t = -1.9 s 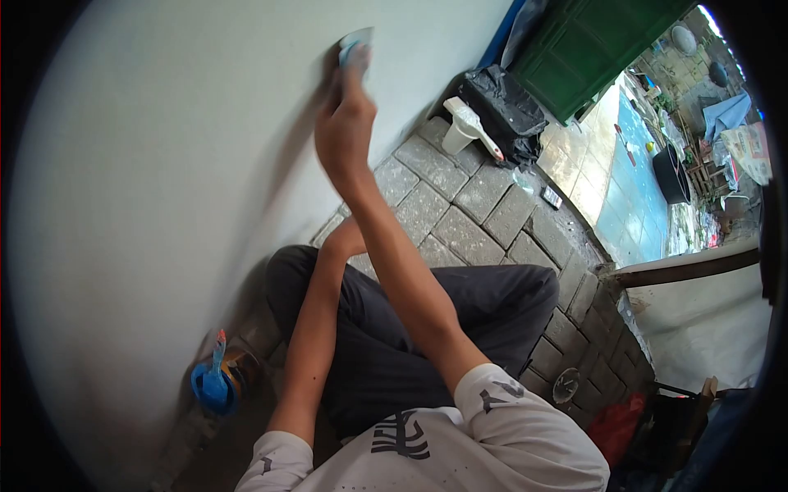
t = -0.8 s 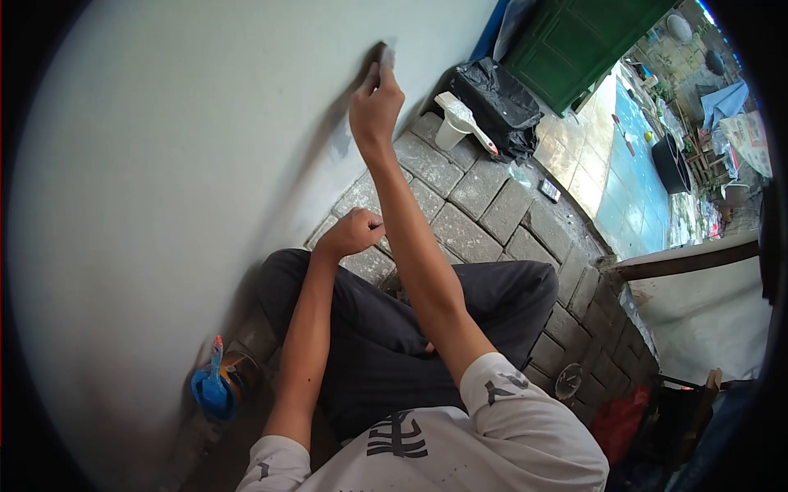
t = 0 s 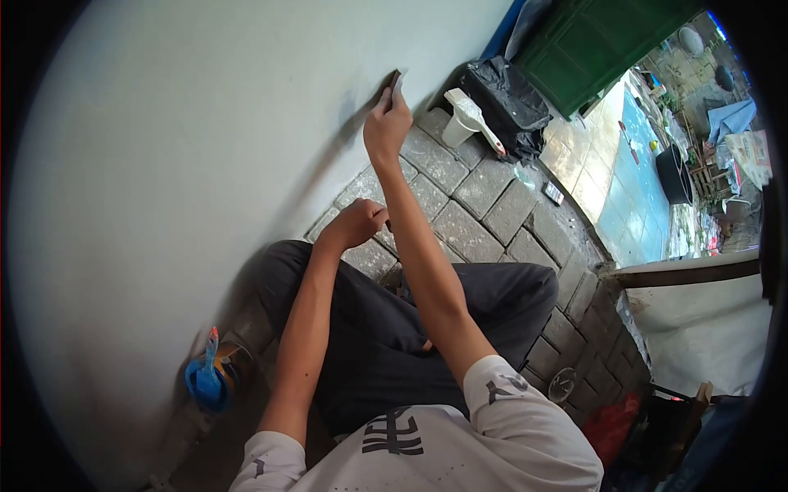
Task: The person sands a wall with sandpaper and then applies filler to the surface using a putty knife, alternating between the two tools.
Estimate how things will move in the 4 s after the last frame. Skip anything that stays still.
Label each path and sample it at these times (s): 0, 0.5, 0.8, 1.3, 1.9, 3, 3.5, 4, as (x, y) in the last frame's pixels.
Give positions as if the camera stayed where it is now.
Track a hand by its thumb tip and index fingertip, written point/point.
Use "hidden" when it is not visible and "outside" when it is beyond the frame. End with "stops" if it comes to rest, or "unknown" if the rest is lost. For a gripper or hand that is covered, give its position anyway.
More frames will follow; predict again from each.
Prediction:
sandpaper sheet: (396, 84) (394, 73) (395, 84) (397, 82) (397, 88) (407, 49) (412, 42) (403, 58)
right hand: (385, 93)/(396, 80) (379, 85)/(388, 74) (387, 92)/(392, 83) (386, 85)/(385, 84) (389, 93)/(393, 83) (392, 60)/(401, 47) (394, 56)/(407, 38) (391, 72)/(397, 60)

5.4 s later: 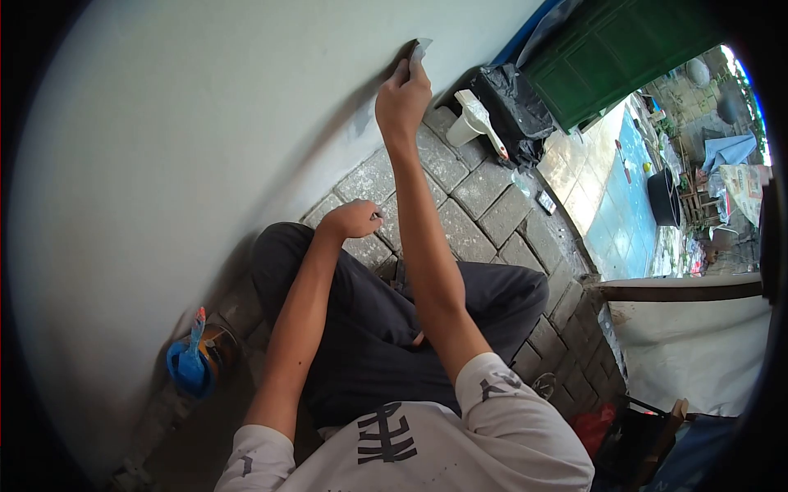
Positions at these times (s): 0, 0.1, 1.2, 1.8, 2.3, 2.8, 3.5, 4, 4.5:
sandpaper sheet: (420, 50) (414, 38) (365, 27) (400, 13) (340, 26) (352, 32) (371, 40) (381, 27) (389, 13)
right hand: (399, 67)/(407, 52) (400, 59)/(409, 42) (358, 57)/(373, 21) (368, 58)/(390, 14) (330, 74)/(340, 16) (343, 77)/(356, 22) (356, 83)/(377, 29) (358, 72)/(384, 19) (365, 55)/(390, 2)

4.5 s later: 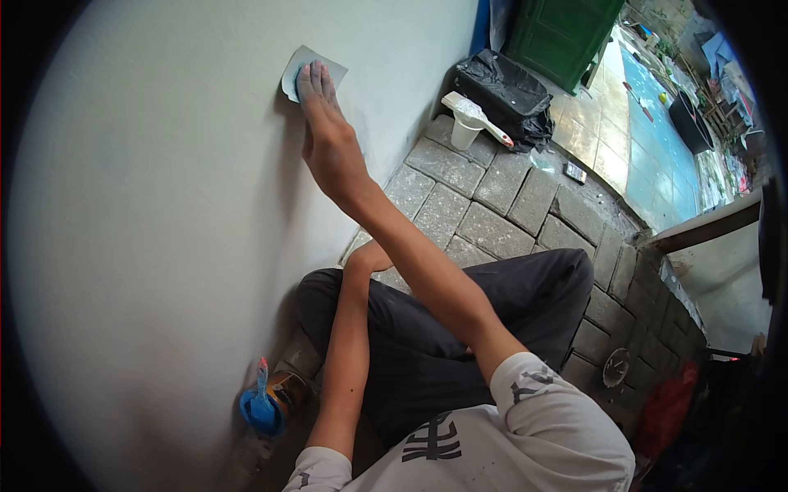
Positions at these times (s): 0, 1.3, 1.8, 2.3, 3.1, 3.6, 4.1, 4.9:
sandpaper sheet: (311, 74) (303, 83) (327, 68) (268, 110) (270, 105) (313, 76) (335, 80) (456, 164)
right hand: (312, 116)/(304, 66) (317, 121)/(298, 77) (333, 95)/(329, 59) (293, 147)/(262, 102) (297, 146)/(262, 97) (321, 118)/(317, 68) (330, 126)/(334, 76) (462, 166)/(459, 161)

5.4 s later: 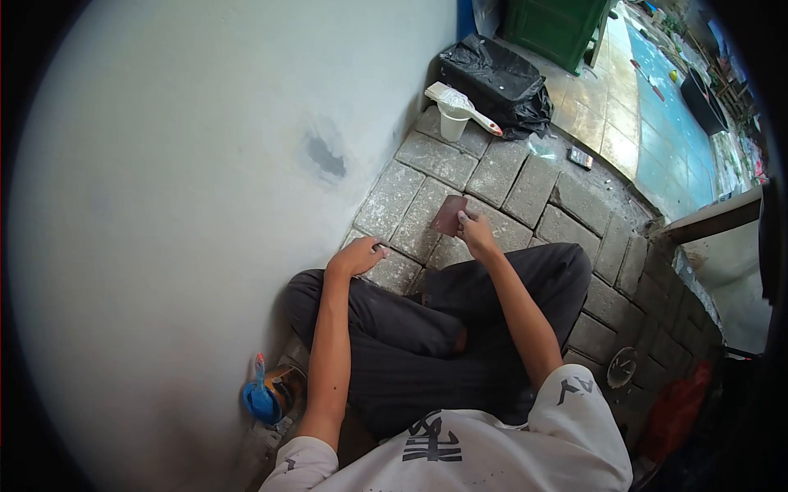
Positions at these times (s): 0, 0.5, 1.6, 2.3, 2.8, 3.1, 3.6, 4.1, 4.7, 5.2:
sandpaper sheet: (449, 215) (442, 214) (444, 216) (444, 215) (445, 215) (445, 215) (445, 215) (445, 215) (444, 215) (416, 135)
left hand: (387, 251)/(383, 246) (383, 249)/(383, 241) (384, 245)/(386, 242) (381, 237)/(385, 228) (358, 206)/(348, 183) (354, 204)/(338, 183) (362, 209)/(344, 182) (387, 226)/(387, 185) (385, 224)/(385, 191) (386, 239)/(394, 229)
right hand: (458, 211)/(452, 209) (456, 209)/(447, 208) (459, 205)/(451, 209) (460, 204)/(452, 209) (460, 204)/(451, 209) (460, 205)/(451, 208) (461, 204)/(452, 209) (460, 205)/(450, 208) (460, 203)/(450, 207) (423, 133)/(416, 133)

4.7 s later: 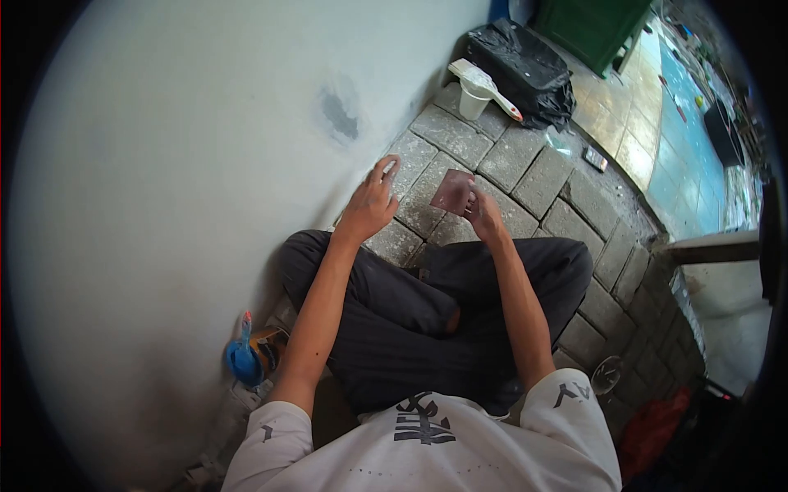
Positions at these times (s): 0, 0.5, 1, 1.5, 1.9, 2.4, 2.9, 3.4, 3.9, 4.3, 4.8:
sandpaper sheet: (453, 192) (437, 105) (249, 87) (207, 92) (202, 92) (165, 142) (221, 119) (221, 122) (220, 138) (248, 138) (253, 148)
left hand: (392, 191)/(397, 157) (390, 208)/(400, 198) (396, 216)/(396, 212) (387, 172)/(377, 145) (370, 171)/(362, 151) (364, 173)/(356, 151) (375, 173)/(366, 152) (370, 203)/(363, 180) (373, 204)/(367, 189) (360, 188)/(356, 173) (390, 213)/(390, 203)
right hand: (470, 182)/(460, 184) (444, 103)/(437, 103) (258, 122)/(239, 86) (226, 121)/(203, 90) (214, 137)/(191, 100) (190, 176)/(154, 154) (241, 147)/(207, 123) (238, 151)/(208, 128) (239, 168)/(214, 140) (250, 171)/(241, 138) (258, 183)/(254, 148)

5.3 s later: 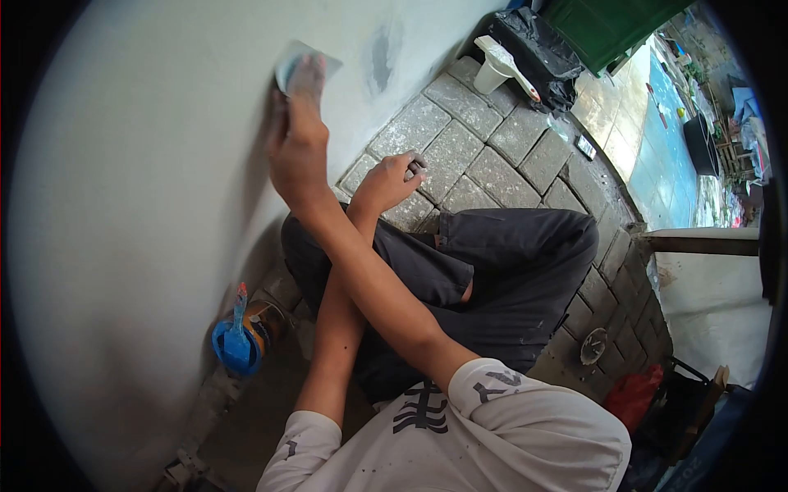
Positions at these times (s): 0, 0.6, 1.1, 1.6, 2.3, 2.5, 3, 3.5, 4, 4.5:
sandpaper sheet: (307, 69) (330, 96) (341, 112) (348, 124) (346, 120) (351, 123) (346, 130) (348, 131) (357, 130) (357, 133)
left hand: (423, 176)/(420, 168) (421, 173)/(421, 166) (422, 179)/(422, 172) (412, 184)/(410, 181) (416, 193)/(416, 191) stops
right hand: (282, 100)/(307, 56) (319, 104)/(325, 90) (336, 121)/(332, 121) (345, 125)/(334, 136) (336, 133)/(347, 118) (343, 134)/(360, 116) (342, 134)/(342, 140) (347, 129)/(345, 134) (355, 130)/(351, 136) (352, 131)/(350, 137)

